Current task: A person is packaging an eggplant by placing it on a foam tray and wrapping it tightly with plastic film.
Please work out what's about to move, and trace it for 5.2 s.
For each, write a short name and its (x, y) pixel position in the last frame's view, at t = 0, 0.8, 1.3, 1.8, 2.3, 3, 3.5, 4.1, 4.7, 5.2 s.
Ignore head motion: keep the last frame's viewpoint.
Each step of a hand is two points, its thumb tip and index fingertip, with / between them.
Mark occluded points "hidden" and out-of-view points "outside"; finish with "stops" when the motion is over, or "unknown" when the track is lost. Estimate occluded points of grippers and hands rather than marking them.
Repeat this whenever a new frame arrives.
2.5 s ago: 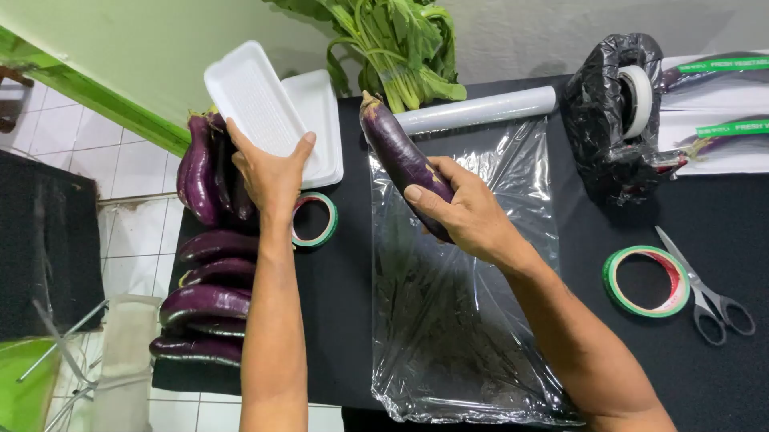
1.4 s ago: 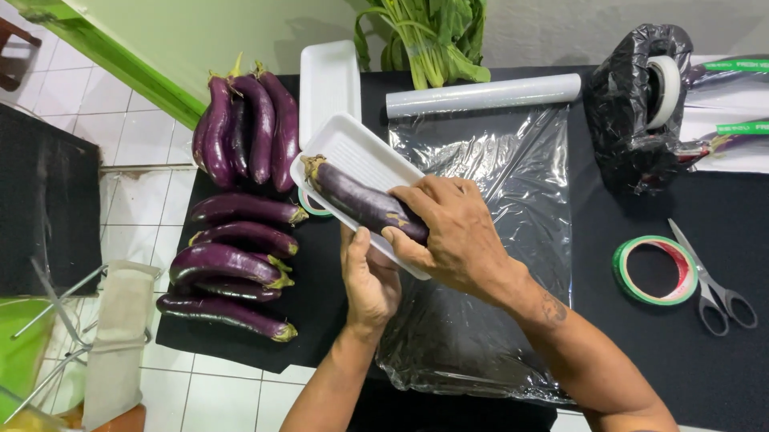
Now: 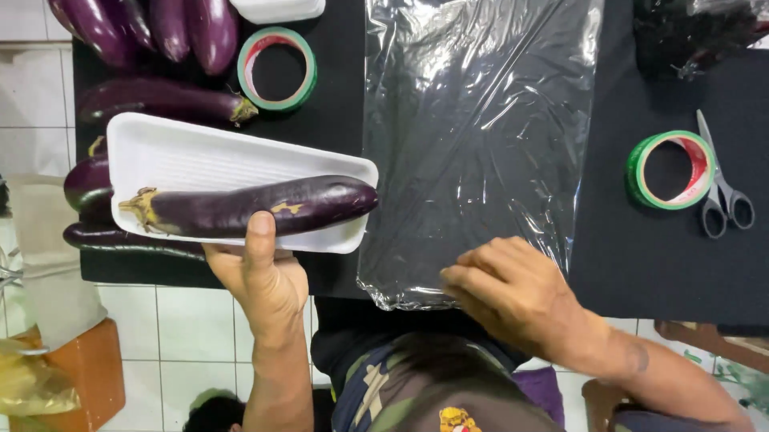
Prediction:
purple eggplant: (258, 209) (267, 299) (399, 230) (500, 171) (483, 187) (548, 137) stops
white foam tray: (240, 186) (255, 274) (386, 217) (481, 164) (464, 185) (519, 135) stops
clear plastic film on a roll: (475, 138) (480, 145) (498, 114) (532, 85) (548, 67) (506, 121) (469, 120) (474, 114) (476, 106) (491, 104)
left hand: (262, 217)/(205, 178) (256, 288)/(220, 254) (372, 217)/(352, 189) (459, 178)/(422, 156) (434, 197)/(408, 178) (326, 209)/(354, 184) (373, 201)/(377, 200) (374, 199)/(380, 196) (400, 193)/(405, 195) (366, 177)/(372, 180)
right hand: (448, 281)/(450, 278) (460, 294)/(474, 301) (526, 275)/(542, 276) (555, 290)/(538, 271) (633, 226)/(645, 219) (478, 329)/(470, 323) (590, 175)/(597, 149) (593, 177)/(599, 194) (594, 169)/(594, 180) (655, 148)/(646, 154)

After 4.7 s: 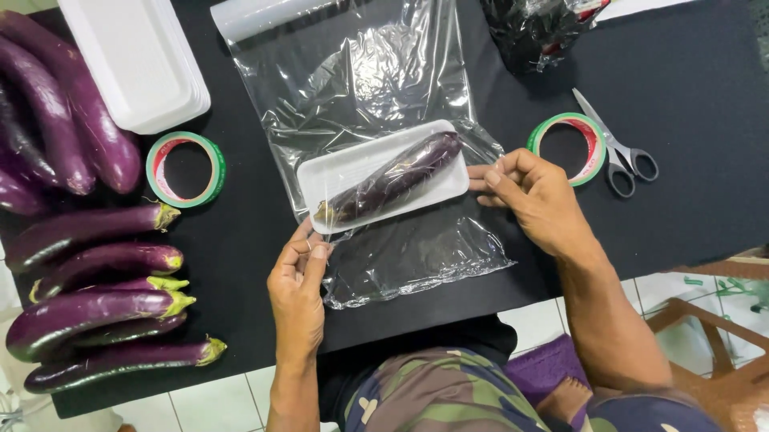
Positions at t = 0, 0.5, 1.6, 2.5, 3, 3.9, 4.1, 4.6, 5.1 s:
clear plastic film on a roll: (370, 144) (377, 142) (371, 162) (377, 160) (372, 159) (378, 167) (374, 181) stops
left hand: (321, 248)/(329, 246) (279, 248)/(288, 247) (329, 275)/(331, 265) (304, 246)/(311, 244) (307, 251)/(314, 248) (256, 252)/(273, 250) (288, 266)/(300, 268) (300, 274)/(313, 278) (275, 250)/(290, 255)
right hand: (487, 173)/(493, 182) (524, 146)/(522, 151) (488, 217)/(477, 214) (484, 180)/(472, 176) (485, 181)/(472, 177) (528, 136)/(496, 129) (518, 171)/(495, 165) (509, 197)/(499, 212) (528, 161)/(510, 167)

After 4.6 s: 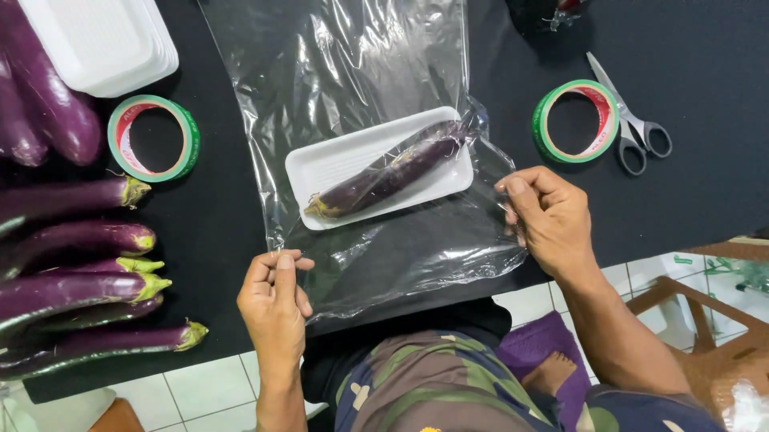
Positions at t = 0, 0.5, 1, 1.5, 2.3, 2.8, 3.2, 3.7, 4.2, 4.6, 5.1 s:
clear plastic film on a roll: (367, 150) (363, 148) (368, 140) (367, 125) (368, 134) (379, 167) (387, 144) (382, 167) (381, 160) (376, 151) (381, 155)
left hand: (285, 256)/(300, 260) (255, 231)/(272, 236) (287, 250)/(300, 254) (323, 269)/(314, 254) (313, 277)/(322, 273) (304, 281)/(312, 278) (261, 227)/(268, 228) (297, 282)/(305, 280) (301, 275)/(300, 265) (309, 225)/(291, 202) (282, 223)/(281, 225)
right hand: (512, 175)/(500, 192) (537, 134)/(516, 142) (506, 173)/(499, 172) unknown

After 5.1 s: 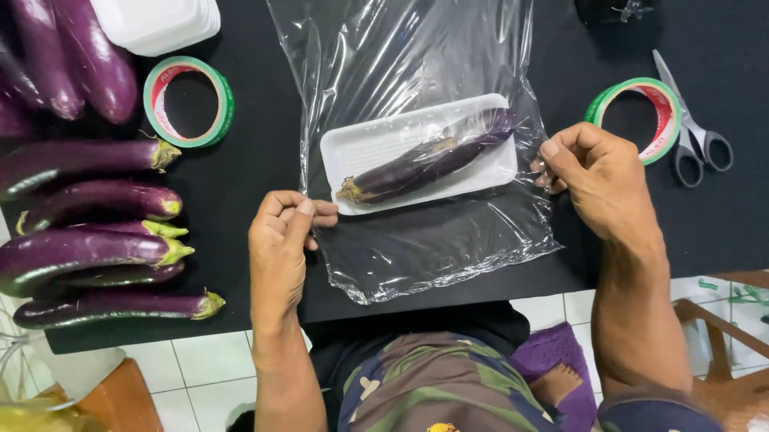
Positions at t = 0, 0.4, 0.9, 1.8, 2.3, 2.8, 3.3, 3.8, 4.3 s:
clear plastic film on a roll: (417, 144) (418, 148) (419, 140) (414, 126) (412, 128) (411, 129) (406, 129) (409, 134) (407, 136)
left hand: (310, 204)/(310, 206) (329, 222)/(306, 191) (280, 169)/(276, 144) (275, 80)/(281, 86) (287, 95)/(279, 79) (300, 126)/(293, 107) (307, 157)/(288, 126) (310, 171)/(287, 139) (313, 187)/(297, 161)
right hand: (543, 141)/(546, 159) (545, 145)/(546, 165) (564, 113)/(551, 111) (537, 44)/(538, 60) (538, 50)/(541, 69) (539, 50)/(539, 67) (550, 59)/(528, 85) (545, 96)/(536, 116) (539, 132)/(534, 148)

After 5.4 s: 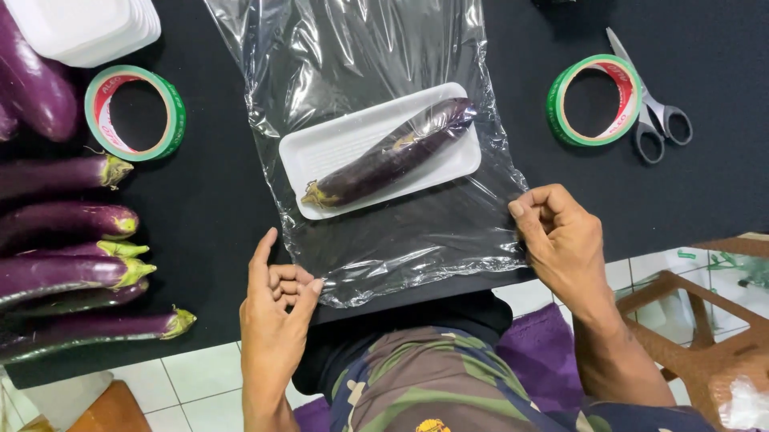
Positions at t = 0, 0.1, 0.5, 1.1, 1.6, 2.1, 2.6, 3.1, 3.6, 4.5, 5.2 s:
clear plastic film on a roll: (375, 146) (376, 149) (374, 145) (369, 130) (369, 133) (372, 122) (370, 120) (371, 118) (368, 131) (371, 134) (368, 127)
left hand: (314, 279)/(270, 230) (307, 283)/(268, 237) (297, 275)/(259, 239) (358, 209)/(335, 151) (317, 229)/(306, 223) (290, 235)/(279, 226) (303, 265)/(307, 259) (297, 280)/(302, 281) (306, 300)/(306, 289) (288, 262)/(282, 251) (342, 189)/(289, 191)
right hand: (514, 204)/(519, 213) (514, 204)/(519, 213) (526, 203)/(535, 190) (466, 176)/(473, 138) (486, 172)/(494, 186) (505, 162)/(515, 149) (513, 206)/(512, 219) (522, 222)/(521, 233) (531, 238)/(535, 257) (537, 197)/(530, 197) (439, 124)/(476, 129)

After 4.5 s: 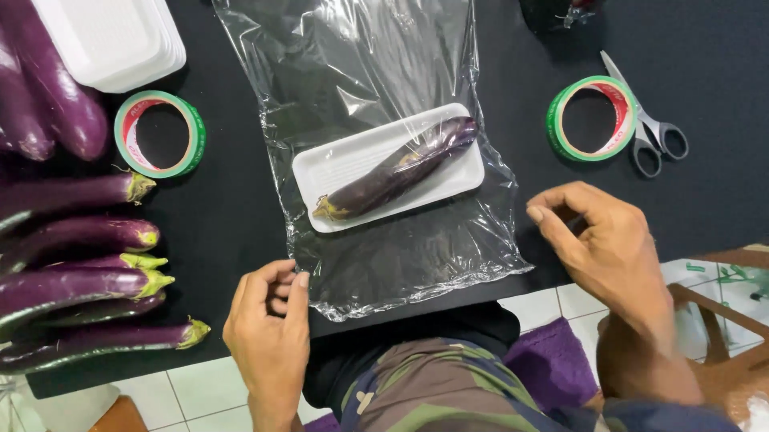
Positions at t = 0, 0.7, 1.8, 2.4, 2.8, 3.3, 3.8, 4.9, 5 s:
left hand: (301, 276)/(295, 265) (351, 206)/(301, 208) (278, 202)/(280, 200) (301, 209)/(302, 203) (295, 203)/(294, 207) (280, 206)/(288, 207) (324, 213)/(296, 199) (340, 212)/(308, 201) (339, 208)/(305, 198)
right hand: (539, 212)/(532, 211) (443, 144)/(479, 148) (500, 130)/(497, 133) (494, 117)/(490, 118) (496, 90)/(491, 101) (486, 121)/(487, 134) (471, 147)/(477, 142) (462, 137)/(479, 141) (463, 130)/(480, 135)

